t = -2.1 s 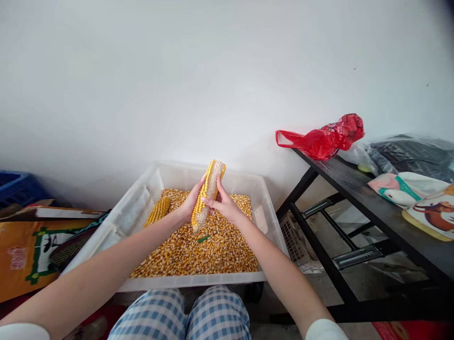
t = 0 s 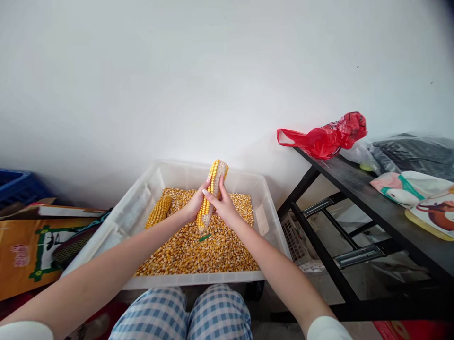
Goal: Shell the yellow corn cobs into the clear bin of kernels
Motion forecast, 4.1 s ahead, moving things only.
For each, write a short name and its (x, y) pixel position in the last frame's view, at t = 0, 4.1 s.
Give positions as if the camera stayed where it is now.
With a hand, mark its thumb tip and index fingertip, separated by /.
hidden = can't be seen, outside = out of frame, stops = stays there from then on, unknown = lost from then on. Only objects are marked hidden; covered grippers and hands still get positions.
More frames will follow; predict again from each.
partly shelled yellow corn cob: (212, 195) (217, 203)
left hand: (210, 182)/(223, 187) (226, 198)/(226, 205)

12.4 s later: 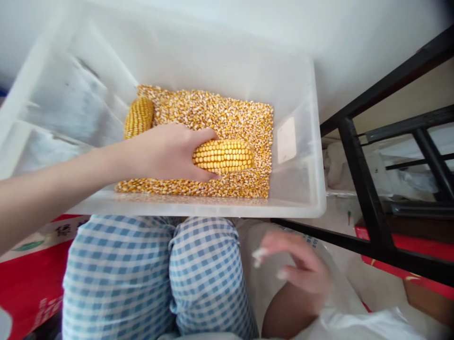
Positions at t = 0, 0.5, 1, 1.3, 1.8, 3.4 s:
partly shelled yellow corn cob: (195, 156) (188, 153) (185, 156) (188, 159) (186, 164) (188, 163)
left hand: (215, 175)/(215, 144) (214, 173)/(207, 152) (204, 172)/(195, 155) (206, 175)/(202, 156) (200, 179)/(199, 163) (212, 140)/(224, 148)
right hand: (259, 258)/(247, 246) (219, 177)/(219, 153) (209, 176)/(208, 154) (209, 178)/(207, 158) (206, 182)/(207, 161) (211, 163)/(225, 168)

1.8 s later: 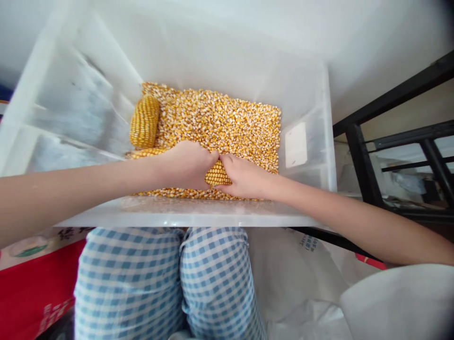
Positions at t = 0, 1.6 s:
left hand: (211, 183)/(209, 166) (230, 146)/(236, 152)
right hand: (218, 187)/(218, 165) (228, 170)/(237, 173)

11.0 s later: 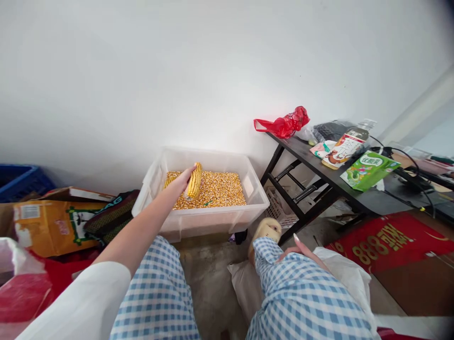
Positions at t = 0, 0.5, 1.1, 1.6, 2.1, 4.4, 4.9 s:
partly shelled yellow corn cob: (194, 181) (203, 184) (201, 187) (200, 189) (197, 190) (211, 181) (210, 184)
left hand: (196, 166)/(202, 172) (208, 167)/(214, 176) (209, 170)/(215, 175) (204, 173)/(209, 180) (205, 170)/(208, 175) (214, 166)/(218, 168) unknown

